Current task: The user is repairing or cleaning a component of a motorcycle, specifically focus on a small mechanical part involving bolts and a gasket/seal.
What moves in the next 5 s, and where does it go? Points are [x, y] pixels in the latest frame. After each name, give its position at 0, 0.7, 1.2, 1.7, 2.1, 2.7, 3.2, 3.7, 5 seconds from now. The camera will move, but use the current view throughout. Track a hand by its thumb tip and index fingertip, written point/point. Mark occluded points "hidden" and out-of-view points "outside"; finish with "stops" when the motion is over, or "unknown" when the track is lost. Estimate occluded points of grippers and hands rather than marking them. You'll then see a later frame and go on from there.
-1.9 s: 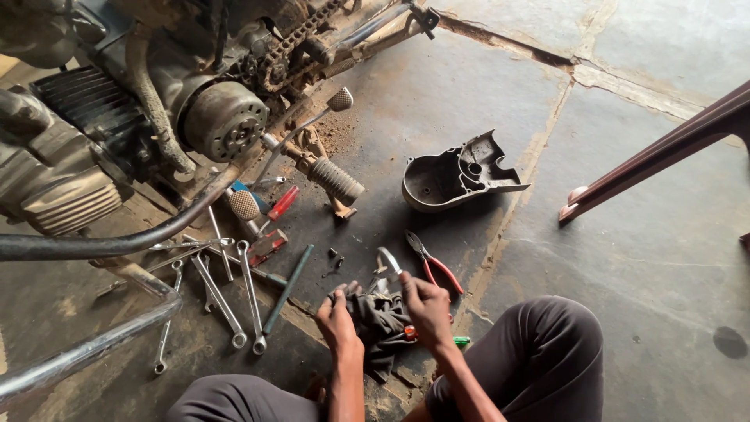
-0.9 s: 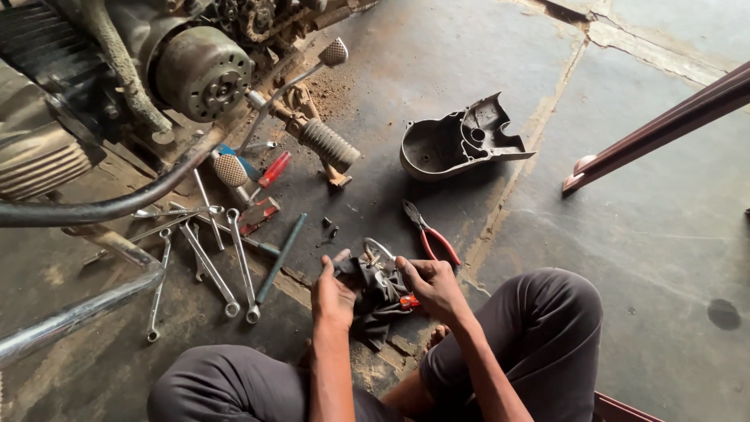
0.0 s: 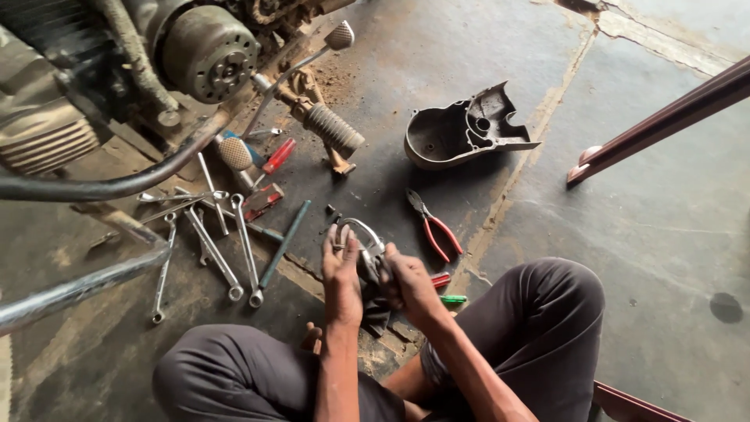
curved silver metal part: [366, 234] [360, 246] [368, 256] [366, 248] [368, 252] [370, 248] stops
dark grey rag: [376, 293] [382, 272] stops
left hand: [355, 243]/[335, 227] [359, 245]/[350, 230] [373, 268]/[367, 267] [362, 263]/[354, 242] [360, 263]/[352, 251] [362, 262]/[357, 244] [363, 261]/[357, 242] [362, 265]/[350, 247] [364, 255]/[362, 238]
right hand: [395, 249]/[392, 281] [383, 267]/[372, 268] [432, 277]/[435, 276] [436, 275]/[437, 270] [424, 277]/[419, 252] [387, 256]/[383, 247] [381, 249]/[382, 241] [390, 249]/[384, 244] [383, 250]/[379, 240]

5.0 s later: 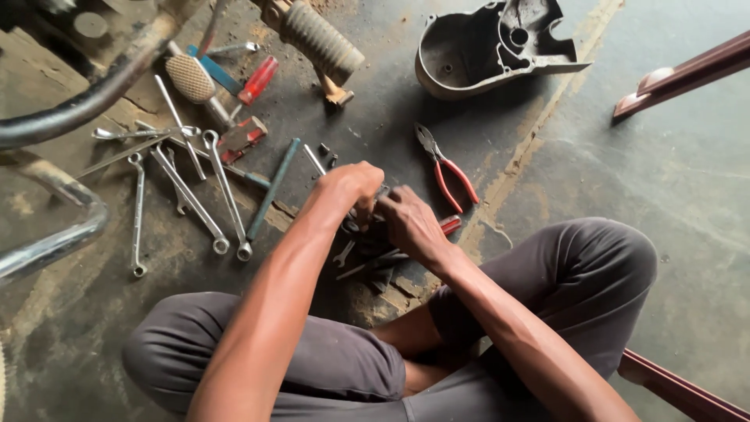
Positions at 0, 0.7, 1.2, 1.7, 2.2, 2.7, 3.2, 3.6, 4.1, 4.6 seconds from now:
right hand: [381, 218]/[376, 206] [395, 211]/[391, 202] [381, 218]/[380, 210] [388, 213]/[387, 207] [387, 216]/[385, 211] [384, 216]/[382, 211] [384, 215]/[385, 202] [391, 206]/[387, 198] stops

